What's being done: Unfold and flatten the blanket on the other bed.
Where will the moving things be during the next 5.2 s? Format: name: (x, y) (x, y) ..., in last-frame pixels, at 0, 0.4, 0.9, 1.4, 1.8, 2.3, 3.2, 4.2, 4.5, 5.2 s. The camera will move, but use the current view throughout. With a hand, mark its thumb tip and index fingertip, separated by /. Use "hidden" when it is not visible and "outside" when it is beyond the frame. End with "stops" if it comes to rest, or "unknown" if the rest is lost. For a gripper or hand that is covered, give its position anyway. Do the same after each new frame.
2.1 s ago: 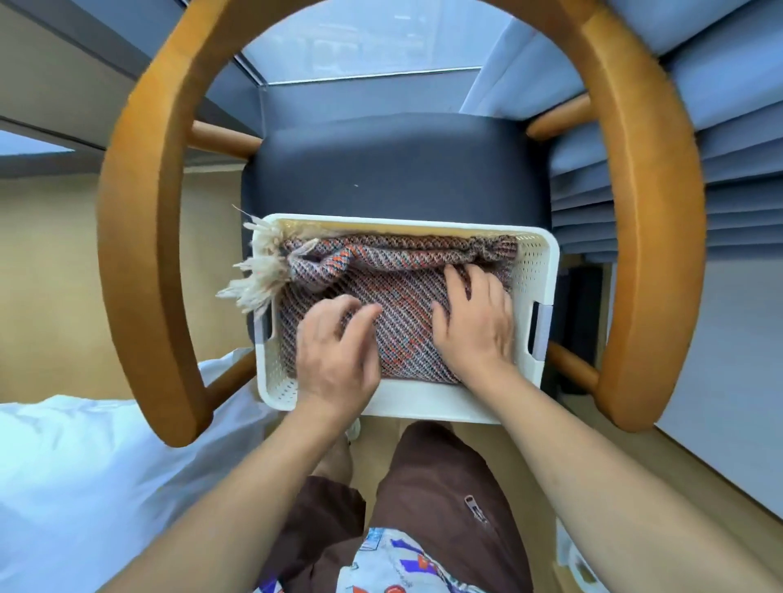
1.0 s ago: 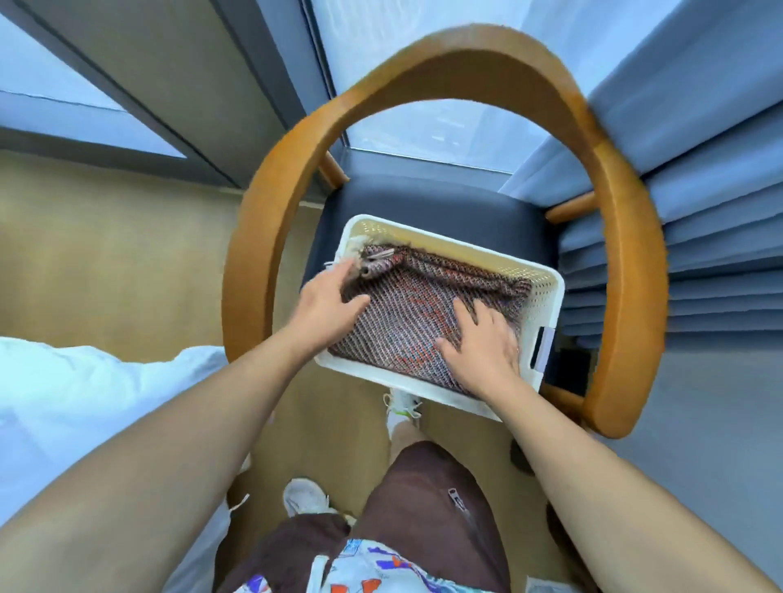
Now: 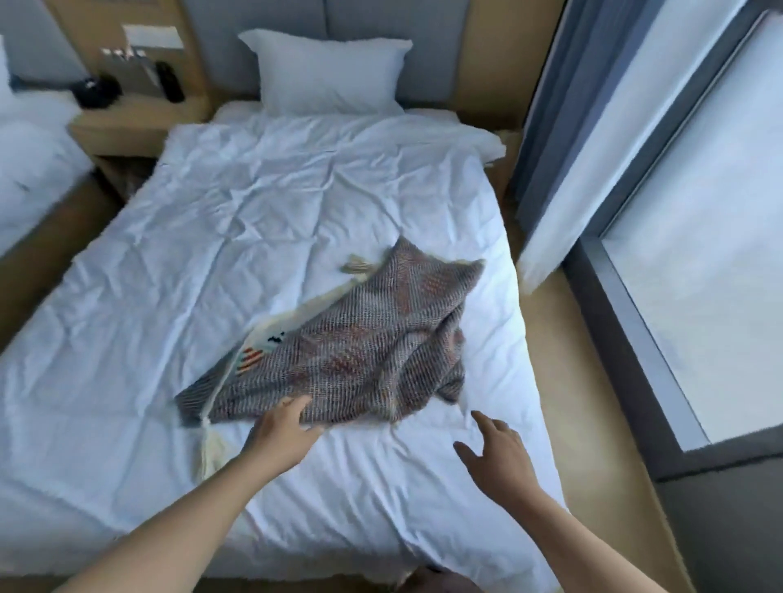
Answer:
woven tasseled blanket with geometric pattern: (355, 345) (355, 345) (362, 342) (342, 341) (345, 356) (353, 374) (316, 386) (199, 360) (231, 369) (252, 367)
left hand: (325, 423)/(309, 397) (260, 422)/(240, 419) (311, 395)/(299, 384) (353, 378)/(372, 363) (363, 395)/(365, 386) (263, 388)/(252, 378) (122, 340)/(119, 350) outside (141, 425)/(140, 433) (249, 407)/(241, 390)
right hand: (457, 443)/(476, 411) (439, 392)/(451, 391) (428, 372)/(433, 370) (386, 401)/(380, 394) (400, 425)/(400, 423) (380, 381)/(388, 379) (383, 357)/(373, 352) (329, 350)/(331, 348) (333, 403)/(335, 399) (401, 386)/(400, 392)

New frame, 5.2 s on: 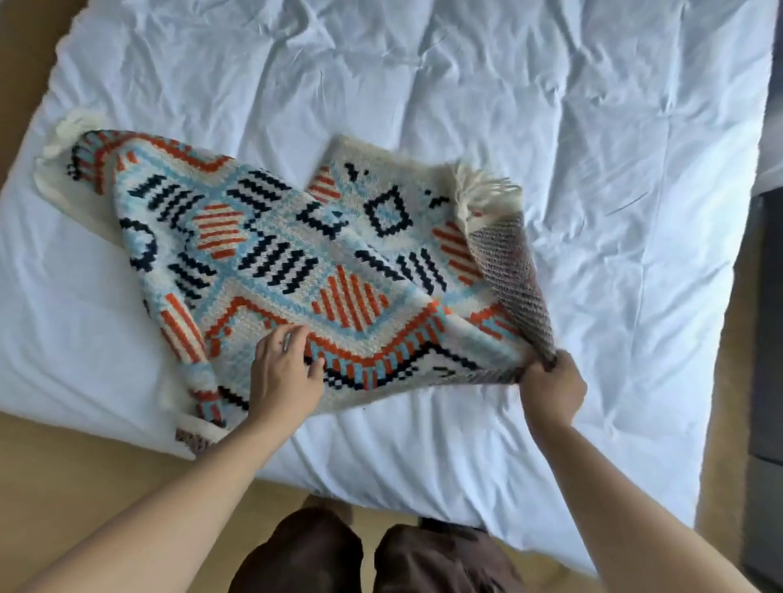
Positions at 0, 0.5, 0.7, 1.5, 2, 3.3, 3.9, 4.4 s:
woven tasseled blanket with geometric pattern: (318, 275) (379, 343) (371, 326) (398, 243) (407, 248) (332, 274) (234, 304) (264, 268)
left hand: (318, 359)/(306, 329) (406, 298)/(395, 264) (400, 261)/(376, 222) (454, 290)/(442, 280) (453, 410)/(467, 405) (159, 417)/(143, 413) (10, 444)/outside (99, 299)/(107, 302)
right hand: (539, 371)/(534, 376) (482, 283)/(508, 258) (416, 235)/(447, 215) (596, 326)/(625, 339) (710, 481)/(711, 477) (251, 455)/(245, 425) (141, 423)/(156, 416) (142, 201)/(139, 198)

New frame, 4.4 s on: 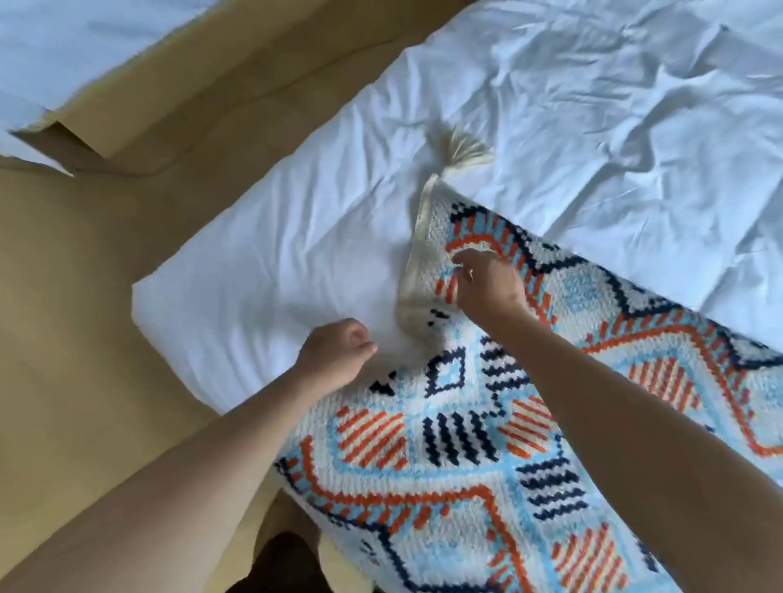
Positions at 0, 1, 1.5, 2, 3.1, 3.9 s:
woven tasseled blanket with geometric pattern: (587, 428) (513, 347) (551, 318) (588, 380) (637, 412) (604, 398)
left hand: (376, 342)/(369, 340) (361, 243)/(355, 256) (366, 196)/(360, 189) (537, 302)/(539, 279) (713, 402)/(718, 360) outside
right hand: (465, 269)/(453, 257) (481, 144)/(472, 138) (484, 155)/(525, 122) (604, 364)/(627, 353) outside outside

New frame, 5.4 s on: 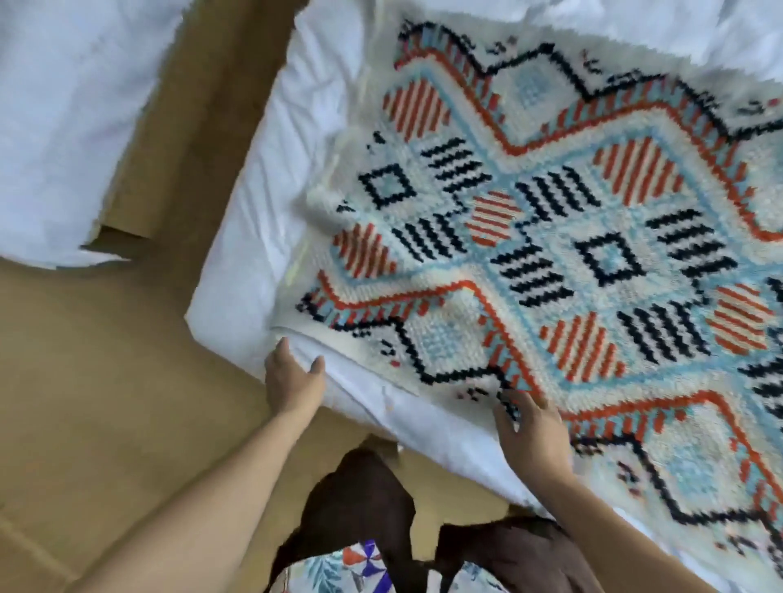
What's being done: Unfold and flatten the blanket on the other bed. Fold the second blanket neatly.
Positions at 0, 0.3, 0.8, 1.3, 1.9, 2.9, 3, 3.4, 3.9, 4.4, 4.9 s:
woven tasseled blanket with geometric pattern: (608, 258) (600, 261) (559, 268) (634, 302) (708, 332) (738, 328) (742, 330) (747, 360) (729, 382) (729, 382) (717, 333)
left hand: (321, 359)/(289, 342) (286, 292)/(273, 291) (298, 288)/(270, 287) (707, 275)/(690, 246) outside (556, 462)/(566, 430) (549, 457)/(560, 435) (494, 496)/(511, 486) (615, 570)/(594, 524) outside outside
right hand: (499, 408)/(503, 393) (378, 268)/(379, 266) (365, 126)/(376, 108) outside outside outside outside outside outside outside outside

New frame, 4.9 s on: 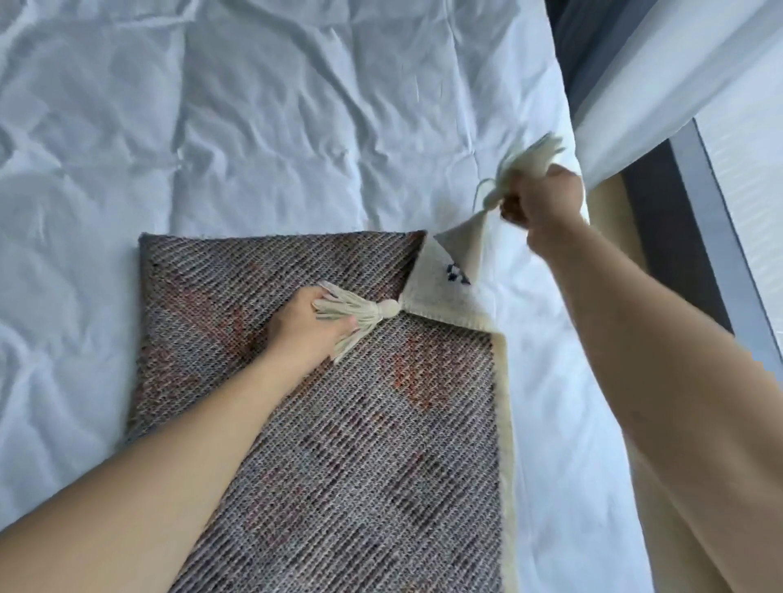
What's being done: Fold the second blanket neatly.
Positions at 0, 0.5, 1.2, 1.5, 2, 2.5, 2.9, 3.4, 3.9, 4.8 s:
woven tasseled blanket with geometric pattern: (330, 422) (341, 418) (330, 436) (331, 451) outside outside (288, 473) (325, 367) (317, 537) outside
left hand: (354, 317)/(330, 292) (380, 238)/(366, 230) outside outside outside unknown
right hand: (511, 183)/(507, 187) (497, 244)/(488, 239) outside outside outside unknown

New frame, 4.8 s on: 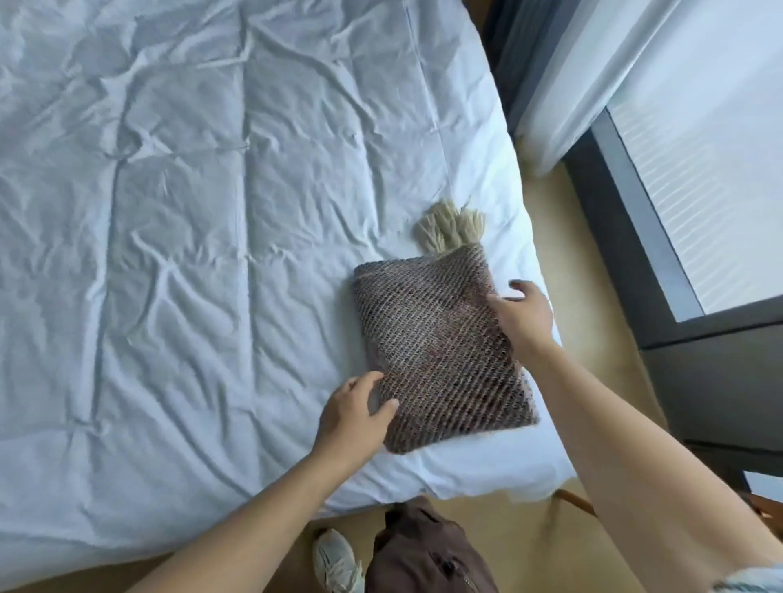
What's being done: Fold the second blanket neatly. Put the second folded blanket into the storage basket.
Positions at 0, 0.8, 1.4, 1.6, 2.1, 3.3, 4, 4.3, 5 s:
woven tasseled blanket with geometric pattern: (443, 348) (435, 346) (375, 307) (366, 317) (367, 325) outside outside outside outside
left hand: (395, 397)/(382, 374) (431, 299)/(415, 281) (301, 303)/(262, 302) (352, 327)/(326, 298) (321, 339)/(288, 332) (707, 547)/(670, 561) outside outside outside
right hand: (488, 297)/(502, 285) (464, 400)/(477, 392) (443, 270)/(474, 264) (390, 319)/(411, 290) (416, 315)/(443, 299) outside unknown

